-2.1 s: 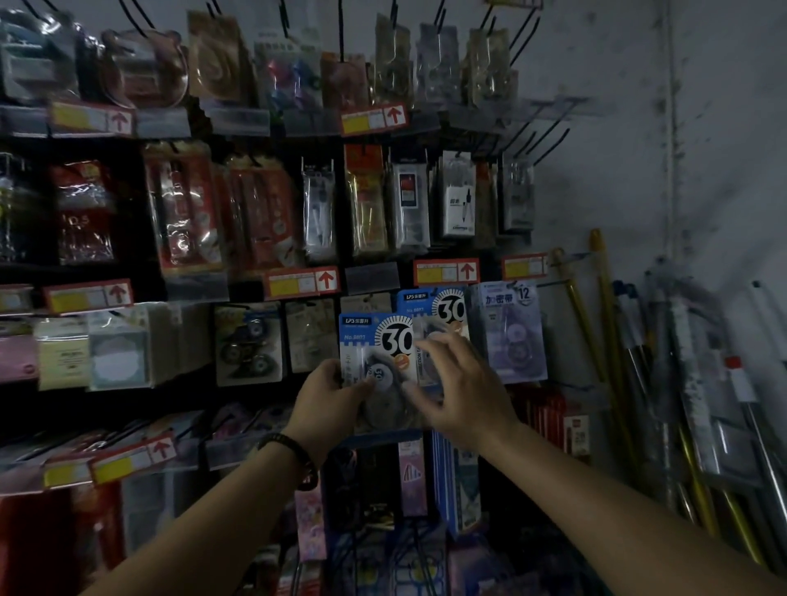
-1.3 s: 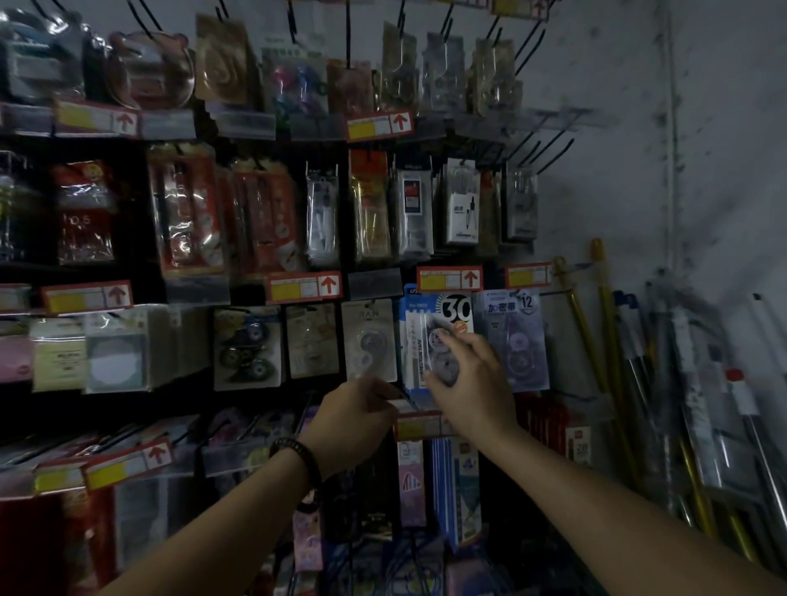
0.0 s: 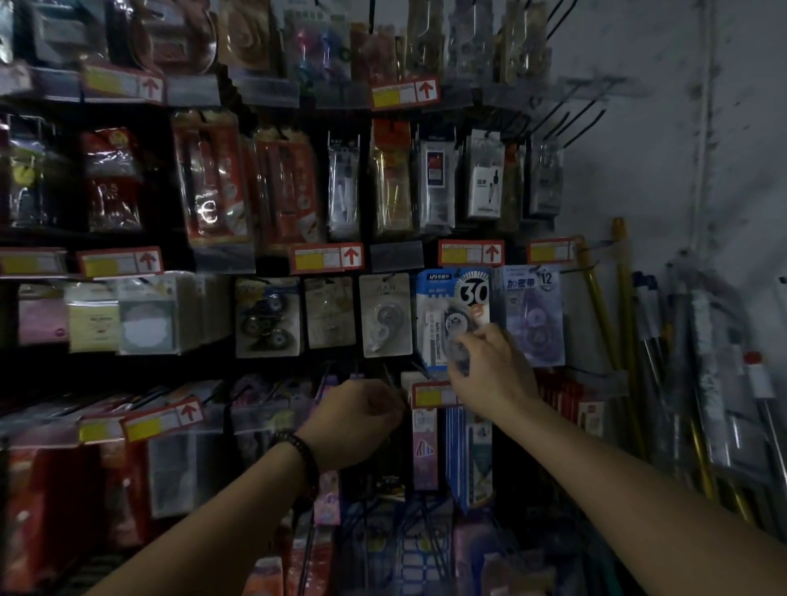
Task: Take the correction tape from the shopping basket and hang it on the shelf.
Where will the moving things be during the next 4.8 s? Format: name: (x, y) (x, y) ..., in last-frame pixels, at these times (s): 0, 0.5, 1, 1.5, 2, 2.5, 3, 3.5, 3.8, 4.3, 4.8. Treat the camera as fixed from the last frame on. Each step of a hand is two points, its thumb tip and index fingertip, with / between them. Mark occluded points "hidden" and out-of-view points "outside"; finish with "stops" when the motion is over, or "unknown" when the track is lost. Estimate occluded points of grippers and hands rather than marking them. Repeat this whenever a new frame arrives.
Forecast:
cream correction tape pack: hidden hidden hidden outside outside outside outside outside outside outside (289, 419)
blue 30 correction tape pack, grey dispenser: hidden hidden hidden hidden hidden hidden outside outside outside outside (171, 469)
left hand: (398, 408)/(403, 408) outside outside outside outside outside outside outside outside outside (189, 504)/(172, 467)
right hand: (448, 357)/(456, 336) outside outside outside outside outside outside outside outside outside (267, 480)/(300, 380)

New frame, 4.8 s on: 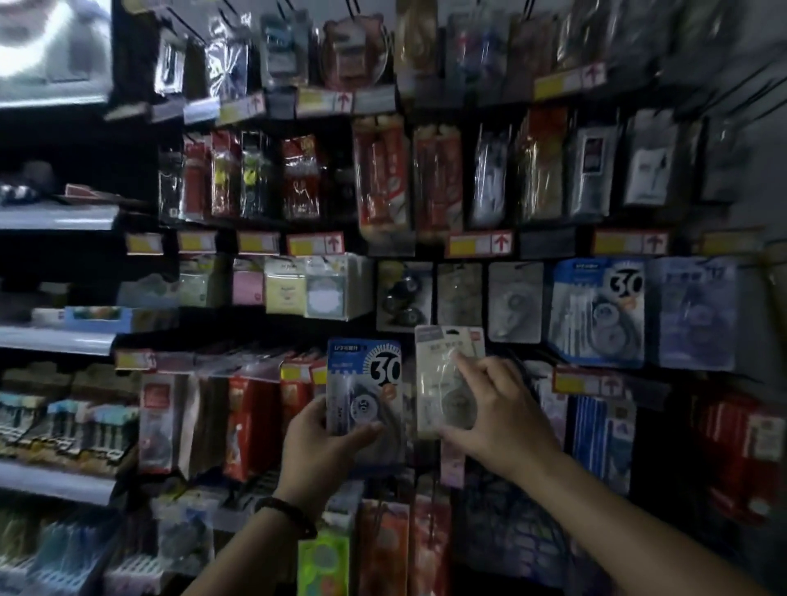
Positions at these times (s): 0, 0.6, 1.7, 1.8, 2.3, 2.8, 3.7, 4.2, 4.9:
cream correction tape pack: (449, 380) (467, 298) (461, 292) stops
blue 30 correction tape pack, grey dispenser: (365, 403) (387, 339) (450, 339) (470, 339) (607, 318) (599, 313) stops
left hand: (380, 431)/(365, 402) (396, 362)/(384, 341) (445, 351)/(450, 337) (472, 358)/(475, 341) (535, 374)/(534, 352) (542, 380)/(540, 362) (527, 403)/(524, 393) (455, 595)/(453, 583) outside
right hand: (434, 425)/(458, 348) (453, 337)/(475, 277) (446, 382)/(455, 312) (466, 384)/(478, 315) (591, 354)/(609, 297) (596, 342)/(602, 287) (591, 347)/(596, 317) (530, 507)/(531, 481) outside

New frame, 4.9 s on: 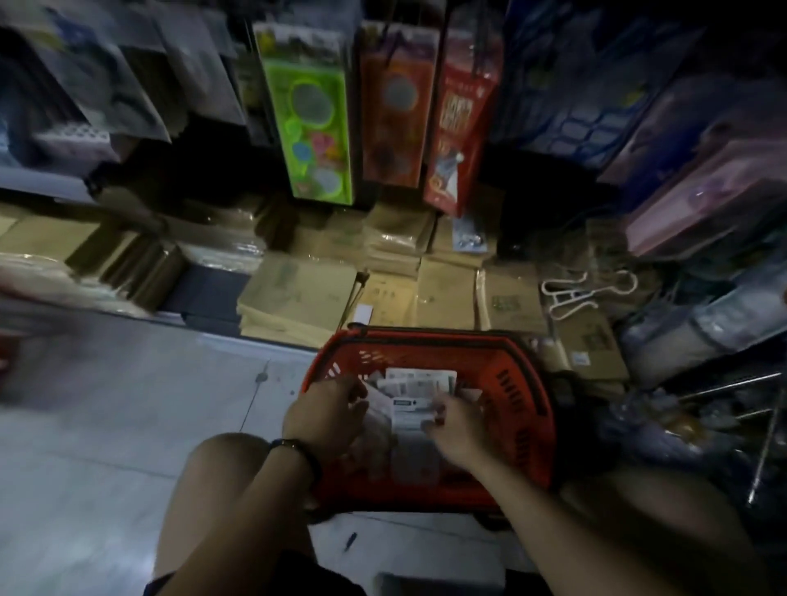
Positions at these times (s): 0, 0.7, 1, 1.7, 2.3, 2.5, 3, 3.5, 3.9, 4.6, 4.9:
blue 30 correction tape pack, purple dispenser: (414, 436) (413, 431) (427, 427) (465, 381) (433, 453) (450, 466) (587, 313) (642, 95) hidden hidden hidden
cream correction tape pack: (373, 418) (366, 398) (375, 413) (406, 382) (405, 358) (412, 344) (381, 260) (479, 30) hidden hidden hidden
left hand: (367, 401)/(366, 394) (379, 431)/(378, 404) (376, 434)/(372, 424) (404, 384)/(412, 403) (418, 340)/(436, 359) (422, 316)/(443, 340) (419, 255)/(412, 244) (643, 112)/(601, 113) unknown
right hand: (422, 427)/(427, 411) (412, 447)/(429, 431) (425, 438)/(426, 429) (459, 400)/(464, 384) (483, 420)/(447, 386) (510, 407)/(472, 379) (723, 313)/(696, 277) (608, 240)/(569, 168) unknown

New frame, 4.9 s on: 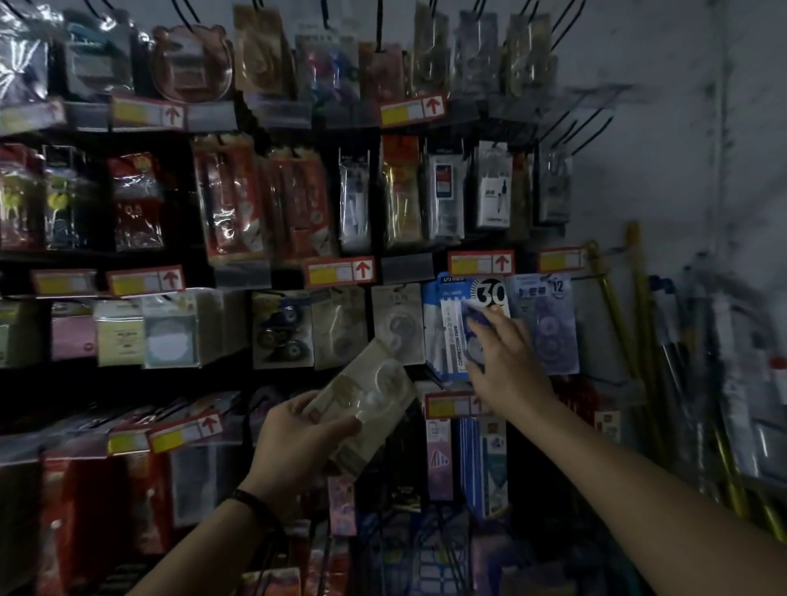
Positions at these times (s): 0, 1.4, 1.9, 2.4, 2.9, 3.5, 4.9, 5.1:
cream correction tape pack: (360, 406) (199, 378) (234, 334) (234, 345) stops
left hand: (359, 424)/(354, 402) (311, 394)/(304, 368) (298, 380)/(290, 375) (296, 396)/(293, 396) (260, 483)/(256, 492) outside outside outside
right hand: (469, 364)/(476, 322) (316, 416)/(327, 341) (330, 366)/(337, 308) (330, 368)/(334, 312) (328, 377)/(336, 344) outside outside outside

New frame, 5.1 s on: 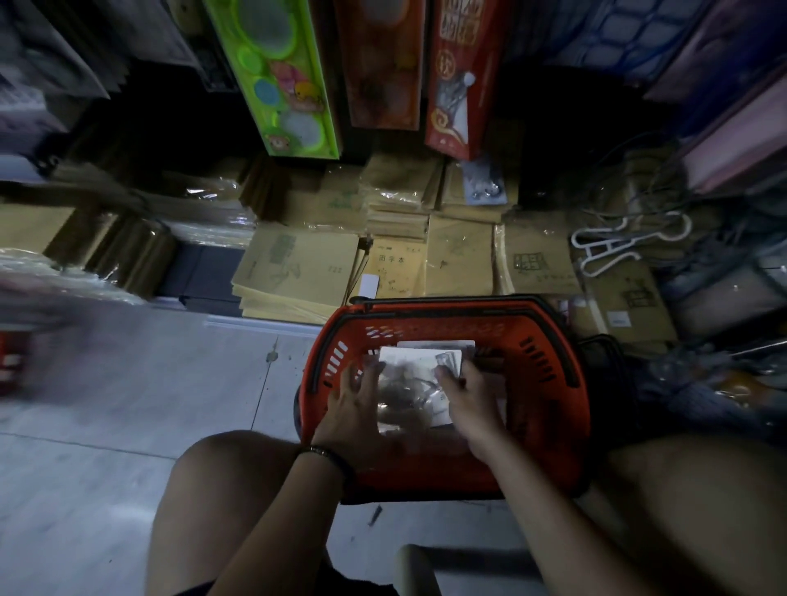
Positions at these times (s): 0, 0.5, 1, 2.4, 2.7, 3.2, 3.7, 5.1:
cream correction tape pack: (418, 387) (430, 418) (402, 457) hidden hidden hidden hidden hidden
left hand: (419, 435)/(385, 356) (460, 474)/(410, 373) (427, 450)/(443, 392) unknown
right hand: (435, 366)/(436, 370) (455, 409)/(426, 408) (422, 515)/(407, 383) unknown

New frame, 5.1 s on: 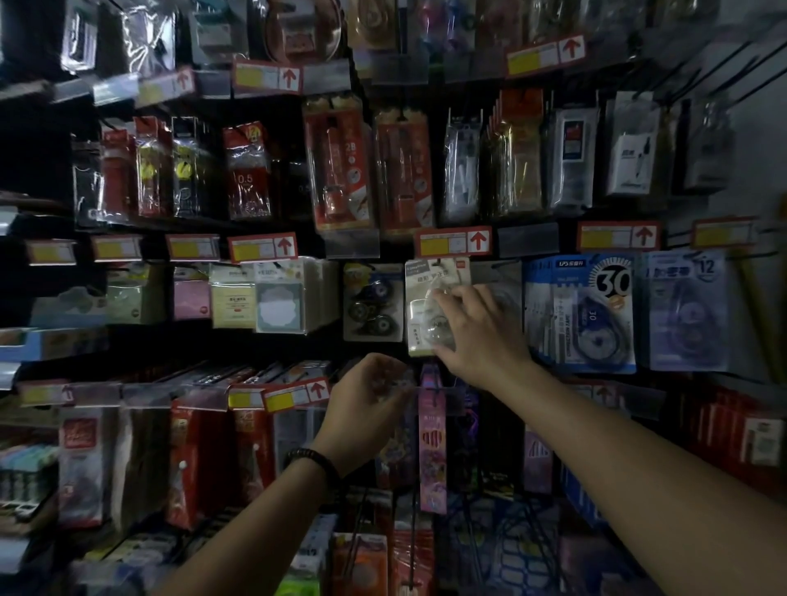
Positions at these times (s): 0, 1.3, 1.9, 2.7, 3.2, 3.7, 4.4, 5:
yellow 96 correction tape multipack: hidden outside outside outside outside outside outside (373, 391)
yellow 96 correction tape multipack: hidden outside outside hidden hidden outside outside (253, 423)
left hand: (409, 384)/(402, 370) outside outside outside outside outside outside (226, 447)/(205, 418)
right hand: (431, 343)/(439, 289) outside outside outside outside outside outside (377, 461)/(367, 365)

